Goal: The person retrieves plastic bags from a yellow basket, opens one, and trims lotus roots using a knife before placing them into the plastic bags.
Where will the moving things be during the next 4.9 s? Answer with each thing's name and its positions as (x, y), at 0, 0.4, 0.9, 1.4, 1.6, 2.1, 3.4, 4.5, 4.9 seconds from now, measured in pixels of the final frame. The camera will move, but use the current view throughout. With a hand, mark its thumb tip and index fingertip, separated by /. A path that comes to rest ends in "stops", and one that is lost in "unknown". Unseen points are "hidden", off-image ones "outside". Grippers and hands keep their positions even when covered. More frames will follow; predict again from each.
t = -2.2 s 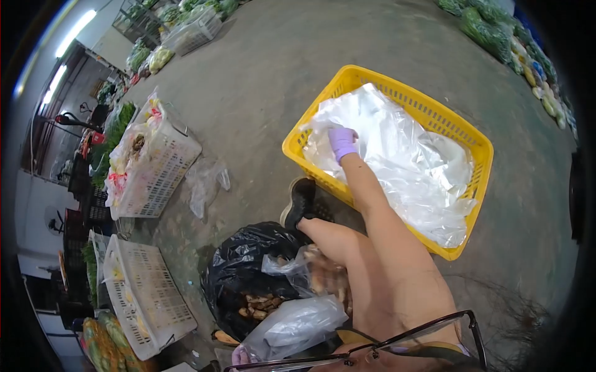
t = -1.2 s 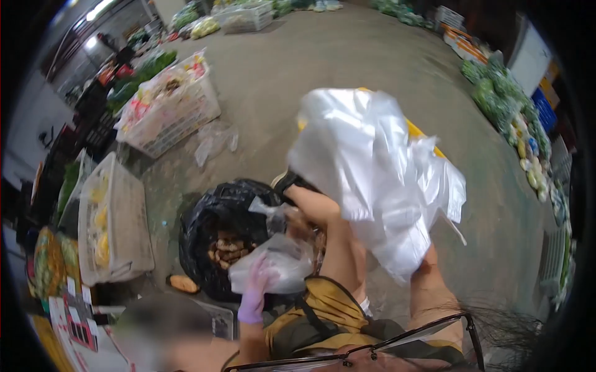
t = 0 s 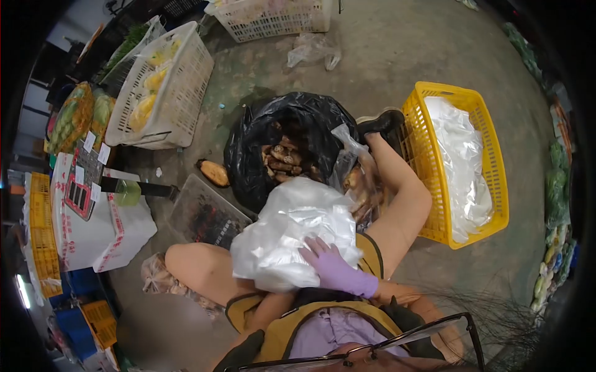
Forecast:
clear plastic storage bag: (305, 192) (297, 195) (304, 222) (304, 228) (303, 225) (305, 232) (283, 219) (239, 210) (272, 235)
bundle of white plastic bags: (293, 242) (289, 233) (304, 224) (304, 229) (303, 227) (306, 225) (282, 216) (241, 210) (279, 241)
left hand: (264, 240)/(281, 226) (268, 228)/(287, 216) (266, 222)/(272, 210) (262, 209)/(275, 200) (254, 207)/(272, 200) (268, 203)/(277, 194) (257, 242)/(261, 217) (208, 296)/(217, 228) (172, 257)/(188, 221)
right hand: (313, 279)/(302, 244) (316, 263)/(308, 242) (336, 235)/(323, 215) (327, 233)/(315, 229) (331, 231)/(318, 227) (308, 250)/(303, 225) (282, 225)/(282, 222) (247, 250)/(243, 241) (273, 216)/(271, 208)

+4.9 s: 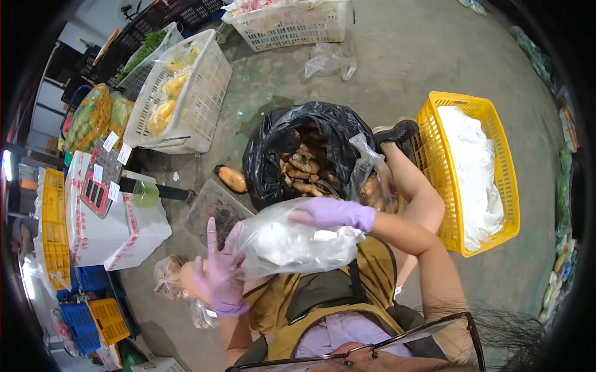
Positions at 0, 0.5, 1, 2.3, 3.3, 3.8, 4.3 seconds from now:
clear plastic storage bag: (293, 238) (342, 217) (356, 215) (337, 228) (348, 214) (330, 218) (342, 255)
bundle of white plastic bags: (300, 244) (335, 220) (349, 218) (336, 230) (347, 216) (329, 220) (342, 259)
left hand: (194, 255)/(211, 222) (257, 222)/(259, 213) (326, 252)/(324, 230) (330, 251)/(320, 249) (355, 223)/(354, 214) (337, 218)/(329, 218) (345, 245)/(358, 246)
right hand: (294, 220)/(291, 213) (419, 217)/(410, 210) (426, 215)/(424, 206) (368, 246)/(358, 231) (361, 227)/(362, 221) (362, 242)/(357, 238) (368, 246)/(353, 234)

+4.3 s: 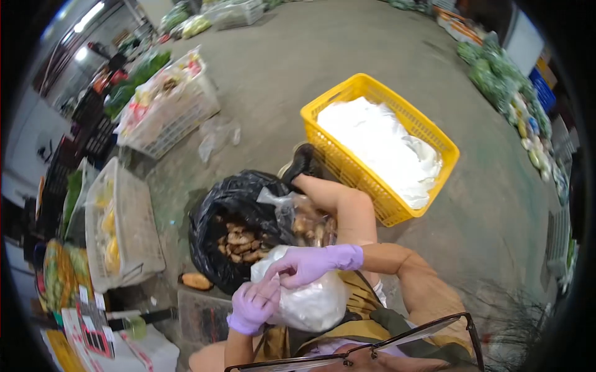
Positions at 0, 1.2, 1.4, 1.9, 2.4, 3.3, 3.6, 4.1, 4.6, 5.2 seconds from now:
clear plastic storage bag: (304, 294) (384, 136) (423, 135) (411, 163) (411, 163) (411, 163) (411, 163) hidden hidden hidden
bundle of white plastic bags: (306, 297) (383, 135) (423, 135) (411, 163) (411, 163) (411, 163) (411, 163) hidden hidden hidden
thin translucent plastic bag: hidden hidden hidden (358, 126) (355, 124) (310, 171) (295, 185) (250, 228) (232, 291) (229, 306)
thin white plastic bag: hidden hidden hidden hidden hidden (329, 118) (314, 137) (349, 127) (325, 132) hidden
left hand: (274, 293)/(280, 290) (278, 268)/(275, 263) (286, 262)/(284, 255) (287, 246)/(283, 242) (293, 252)/(289, 249) (292, 246)/(285, 234) (304, 207)/(303, 206) (232, 244)/(239, 246) (223, 323)/(228, 322) (212, 347)/(207, 346)
right hand: (285, 286)/(268, 284) (421, 139)/(426, 137) (410, 126)/(420, 119) (357, 135)/(358, 130) (355, 129)/(354, 126) (322, 207)/(320, 202) (322, 208)/(314, 203) (343, 132)/(343, 122) (250, 274)/(252, 279) (244, 273)/(240, 273)

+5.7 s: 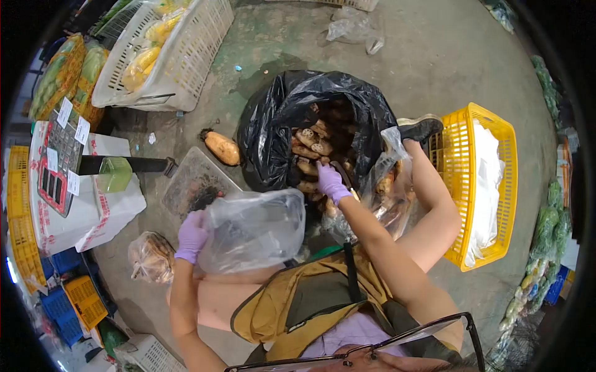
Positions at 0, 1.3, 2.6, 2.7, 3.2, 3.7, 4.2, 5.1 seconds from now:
thin translucent plastic bag: (251, 231) (216, 225) (212, 220) (209, 220) (203, 221) stops
curved knife with pale handle: (346, 178) (346, 178) (346, 178) (346, 178) (346, 178) (351, 195) (344, 207) (357, 199)
lotus root piece: (321, 168) (227, 233) stops
lotus root piece: hidden (292, 190) (215, 219) stops
lotus root piece: hidden (331, 194) (221, 210) (214, 208) (266, 214) (329, 215) (334, 221) (344, 218)
left hand: (206, 222)/(204, 215) (177, 195)/(178, 187) (176, 188)/(171, 181) (172, 188)/(162, 177) (271, 211)/(267, 191) (329, 226)/(329, 202) (338, 225)/(328, 205) (341, 225)/(336, 202)
right hand: (315, 179)/(320, 165) (283, 199)/(286, 194) (236, 200)/(228, 207) (225, 199)/(216, 205) (282, 197)/(278, 224) (355, 202)/(357, 197) (355, 215)/(360, 207) (362, 207)/(365, 202)

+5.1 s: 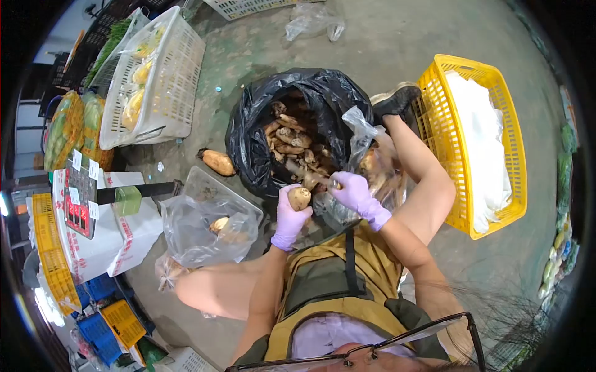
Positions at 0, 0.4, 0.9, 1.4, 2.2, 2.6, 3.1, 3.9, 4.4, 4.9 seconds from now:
curved knife with pale handle: (326, 180) (336, 172) (313, 204) (319, 200) (351, 160) (346, 160) (336, 162) (342, 179) (331, 182) (308, 191)
lotus root piece: (299, 198) (296, 201) (298, 202) (298, 205) (199, 225) (194, 230) stops
lotus root piece: (312, 181) (312, 181) (312, 181) (312, 181) (312, 181) (309, 180) (305, 203) (308, 203) (299, 201) (285, 198)
left hand: (309, 207)/(298, 187) (289, 191)/(297, 186) (278, 198)/(294, 191) (282, 198)/(292, 195) (211, 218)/(195, 212) (317, 187)/(309, 173) (303, 211)/(309, 200) (317, 217)/(304, 200) (290, 213)/(289, 195) (277, 209)/(275, 191)
right hand: (329, 186)/(332, 181) (335, 178)/(340, 176) (316, 199)/(319, 195) (322, 191)/(327, 190) (343, 167)/(346, 171) (337, 163)/(340, 167) (329, 170)/(329, 168) (342, 183)/(343, 180) (341, 181)/(343, 182) (318, 189)/(319, 189)

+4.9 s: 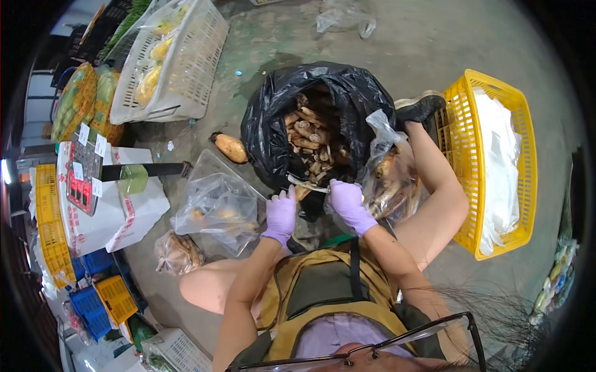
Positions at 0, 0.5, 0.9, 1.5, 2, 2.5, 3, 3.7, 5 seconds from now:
curved knife with pale handle: (323, 190) (374, 173) (352, 177) (348, 150) (373, 134) (359, 143) (373, 153) (390, 157) (411, 165)
lotus root piece: (298, 194) (292, 196) (201, 196) (211, 200) stops
long lotus root piece: hidden hidden hidden hidden (283, 127) (297, 124) (316, 156) (351, 173) (366, 162)
left hand: (289, 205)/(289, 186) (281, 207)/(281, 192) (202, 203)/(194, 195) (296, 162)/(299, 154) (273, 132)/(269, 127) (302, 134)/(302, 111) (292, 156)/(296, 145) (356, 183)/(352, 165) (357, 157)/(369, 153)
right hand: (333, 189)/(335, 190) (370, 182)/(371, 183) (349, 181)/(356, 180) (348, 166)/(346, 145) (363, 141)/(362, 131) (350, 148)/(347, 144) (357, 157)/(351, 152) (389, 162)/(389, 159) (409, 171)/(412, 169)

